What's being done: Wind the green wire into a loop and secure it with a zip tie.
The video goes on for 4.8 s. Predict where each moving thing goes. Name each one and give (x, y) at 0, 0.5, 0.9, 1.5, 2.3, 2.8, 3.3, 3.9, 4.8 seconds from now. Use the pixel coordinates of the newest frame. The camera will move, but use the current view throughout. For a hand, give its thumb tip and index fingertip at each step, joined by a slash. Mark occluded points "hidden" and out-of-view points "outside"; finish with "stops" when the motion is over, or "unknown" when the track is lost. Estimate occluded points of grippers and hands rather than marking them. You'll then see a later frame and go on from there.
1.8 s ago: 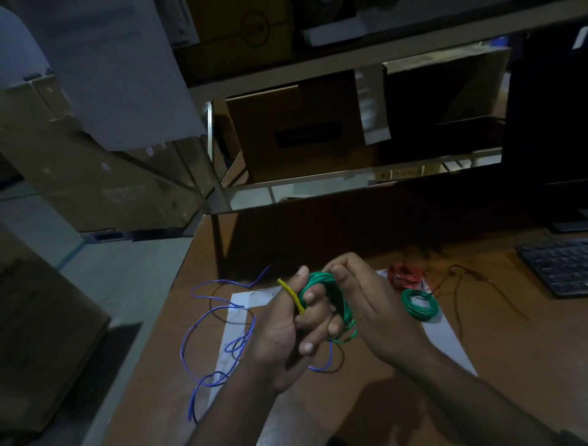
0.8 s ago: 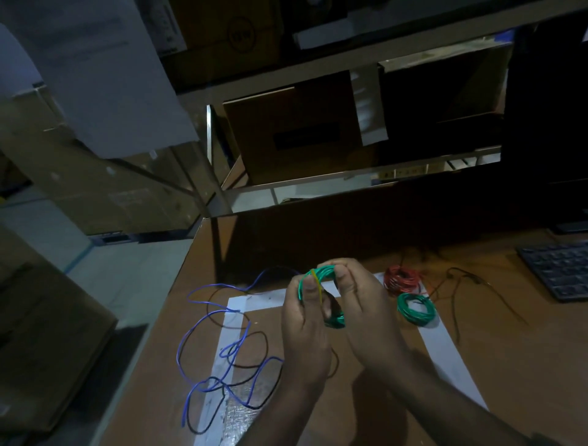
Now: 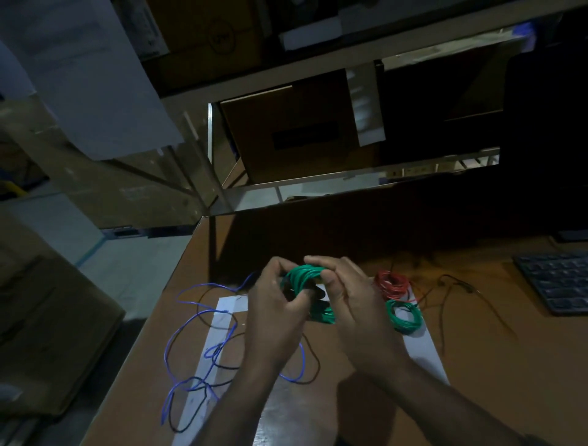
green wire with yellow end: (311, 290) (341, 305) (351, 315) (332, 318) (337, 339) (352, 357) (405, 357) (423, 345) (361, 317)
black zip tie: (443, 305) (443, 305) (443, 305) (443, 305) (443, 305) (443, 305) (443, 305) (440, 321) (398, 334)
left hand: (305, 284)/(304, 276) (347, 297)/(335, 273) (341, 296)/(349, 306) (333, 302)/(336, 308) (329, 316)/(345, 324) (340, 322)/(346, 350) (390, 327)/(405, 350) (396, 319)/(417, 341) (340, 301)/(349, 309)
right hand: (328, 266)/(307, 258) (349, 273)/(329, 267) (354, 288)/(342, 272) (348, 293)/(341, 308) (346, 317)/(336, 317) (363, 336)/(350, 324) (415, 323)/(396, 321) (450, 309)/(434, 301) (420, 346)/(415, 344)

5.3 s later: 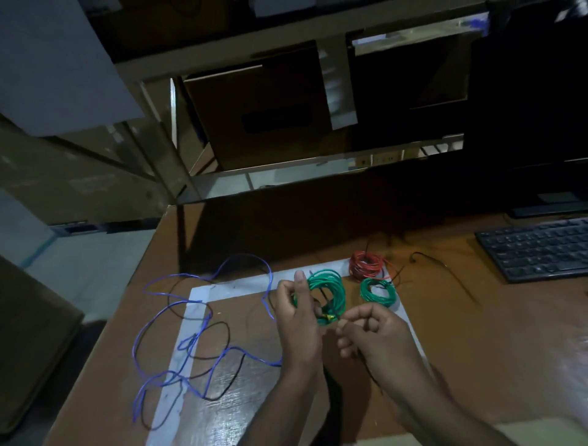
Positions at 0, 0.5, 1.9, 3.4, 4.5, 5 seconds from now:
green wire with yellow end: (323, 295) (346, 295) (345, 313) stops
black zip tie: (333, 313) (339, 282) (339, 272) (355, 279) (354, 289) (355, 286)
left hand: (297, 266)/(307, 290) (325, 272)/(341, 267) (335, 278)/(342, 283) (343, 287)/(347, 288) (349, 287)/(350, 292) (346, 288)/(351, 288)
right hand: (342, 321)/(343, 318) (353, 302)/(367, 303) (369, 270)/(365, 263) (368, 278)/(367, 273) (365, 294)/(365, 290) (360, 285)/(356, 273)

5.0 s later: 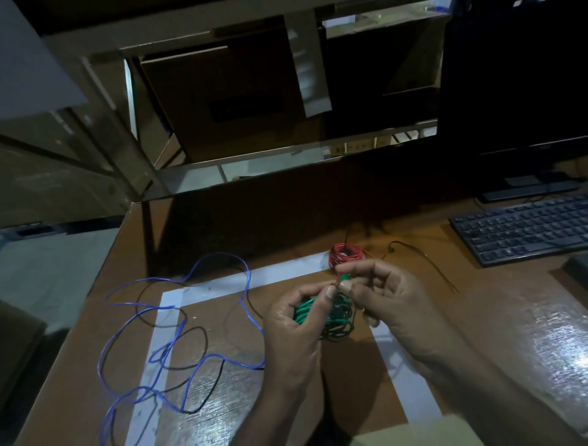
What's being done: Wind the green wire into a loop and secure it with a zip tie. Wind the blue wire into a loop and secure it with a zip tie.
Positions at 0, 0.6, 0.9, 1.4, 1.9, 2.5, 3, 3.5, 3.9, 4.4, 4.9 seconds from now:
green wire with yellow end: (331, 315) (317, 306) (322, 304) (339, 316) (348, 316) (331, 311) (316, 297) (317, 275) (310, 263) stops
black zip tie: (338, 285) (349, 286) (354, 277) (379, 264) (371, 258) (347, 244) (310, 263) (312, 246) (302, 245) stops
left hand: (328, 287)/(334, 286) (307, 276)/(317, 276) (315, 276)/(325, 279) (321, 277)/(337, 283) (347, 298)/(359, 299) (326, 291)/(335, 286) (310, 285)/(319, 289) (312, 278)/(320, 276) (305, 274)/(316, 272) (266, 297)/(270, 289) (144, 393)/(150, 383)
right hand: (343, 283)/(338, 270) (361, 257)/(359, 261) (371, 244)/(367, 248) (415, 214)/(412, 217) (389, 210)/(386, 211) (341, 260)/(328, 262) (326, 287)/(326, 283) (322, 274)/(325, 276) (314, 276)/(313, 274) (289, 300)/(275, 293) (192, 343)/(175, 328)

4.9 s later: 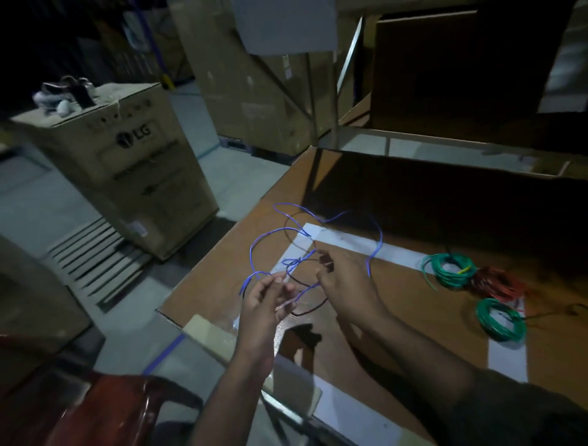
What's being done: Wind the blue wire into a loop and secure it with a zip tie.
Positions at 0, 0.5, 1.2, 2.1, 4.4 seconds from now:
blue wire: (296, 264) (288, 264) (293, 236) (330, 213) (315, 186)
left hand: (283, 277)/(288, 274) (266, 251)/(273, 249) (291, 222)/(300, 241) (333, 176)/(340, 194) (313, 180)/(336, 195)
right hand: (322, 268)/(315, 250) (305, 277)/(301, 277) (319, 256)/(342, 239) (316, 250)/(303, 266) (281, 337)/(281, 353)

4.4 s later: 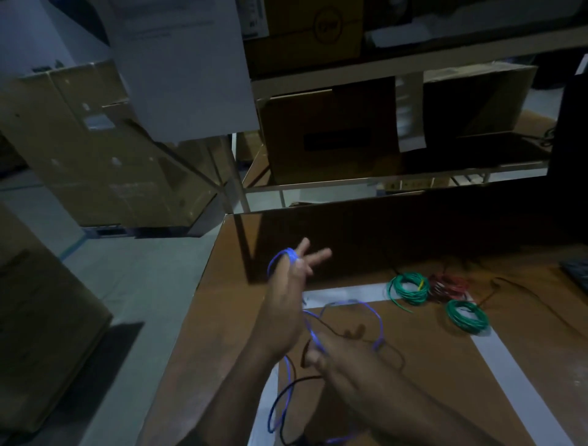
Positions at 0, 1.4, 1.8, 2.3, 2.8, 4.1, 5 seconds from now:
blue wire: (290, 259) (317, 294) (310, 284) (287, 259) (293, 267) (316, 285) (282, 259)
left hand: (294, 255)/(321, 263) (313, 280)/(324, 308) (309, 271)/(314, 306) (255, 227)/(271, 251) (297, 261)/(315, 281) (312, 265)/(327, 293) (291, 254)/(302, 275)
right hand: outside (350, 269)/(353, 287) (346, 259)/(351, 273) (339, 290)/(338, 313) (335, 279)/(340, 296) (349, 263)/(348, 283) (324, 310)/(326, 329)

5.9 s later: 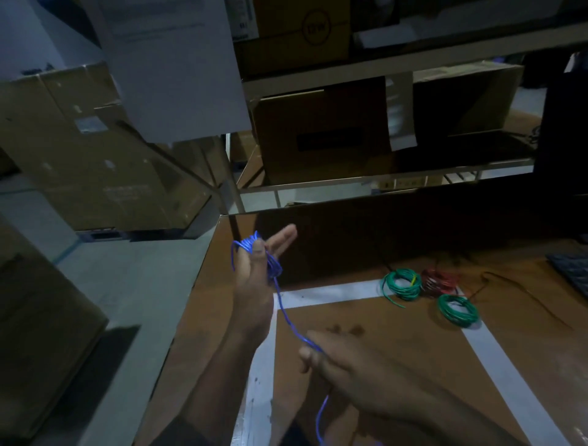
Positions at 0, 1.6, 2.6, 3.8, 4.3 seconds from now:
blue wire: (262, 256) (292, 275) (337, 312) (377, 325) (408, 311)
left hand: (258, 239)/(284, 233) (297, 264)/(305, 292) (318, 284)/(319, 316) (391, 303)/(402, 339) (391, 286)/(412, 318)
right hand: (301, 342)/(304, 360) (333, 292)/(344, 310) (359, 272)/(333, 260) (393, 277)/(379, 312) (430, 292)/(410, 311)

